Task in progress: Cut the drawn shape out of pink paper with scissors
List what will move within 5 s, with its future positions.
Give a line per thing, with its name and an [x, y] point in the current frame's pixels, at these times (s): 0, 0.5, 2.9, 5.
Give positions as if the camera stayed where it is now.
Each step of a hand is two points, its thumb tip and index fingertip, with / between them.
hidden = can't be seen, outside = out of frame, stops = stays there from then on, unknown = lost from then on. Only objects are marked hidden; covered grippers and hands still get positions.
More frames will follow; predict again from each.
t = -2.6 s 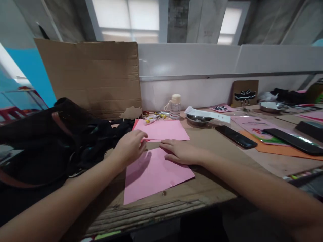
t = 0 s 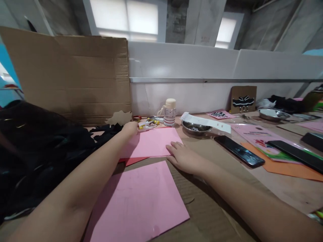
pink paper sheet with drawing: [137, 200] [137, 200] [114, 189] [134, 162]

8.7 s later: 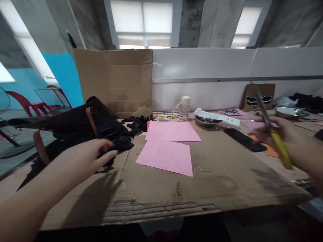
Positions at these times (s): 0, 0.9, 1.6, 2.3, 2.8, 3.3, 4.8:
pink paper sheet with drawing: [168, 156] [168, 156] [168, 156] [168, 156] [168, 156] [175, 161] [147, 104]
scissors with red and yellow handles: hidden [191, 123] [187, 126] [187, 127] [186, 127] [185, 128] [201, 119]
black fabric scraps: [120, 140] [128, 139] stops
left hand: [115, 149]/[110, 147] [165, 151]/[156, 138] [164, 150]/[158, 135] [164, 150]/[160, 135] [164, 150]/[159, 137] [164, 149]/[163, 146] [138, 111]/[137, 114]

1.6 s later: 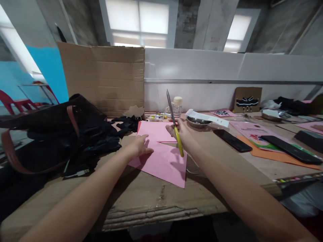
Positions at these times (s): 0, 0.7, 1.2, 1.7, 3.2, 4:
pink paper sheet with drawing: [163, 162] [163, 162] [163, 162] [161, 163] [129, 103] [133, 98]
scissors with red and yellow handles: [175, 126] [175, 127] [173, 128] [173, 129] [188, 119] [172, 130]
left hand: [152, 151]/[148, 136] [152, 151]/[149, 136] [152, 151]/[148, 138] [152, 150]/[152, 147] [123, 110]/[124, 113] [128, 110]/[129, 115]
right hand: [166, 126]/[169, 123] [165, 128]/[169, 124] [164, 130]/[168, 124] [163, 131]/[167, 125] [178, 117]/[178, 117] [166, 126]/[167, 132]

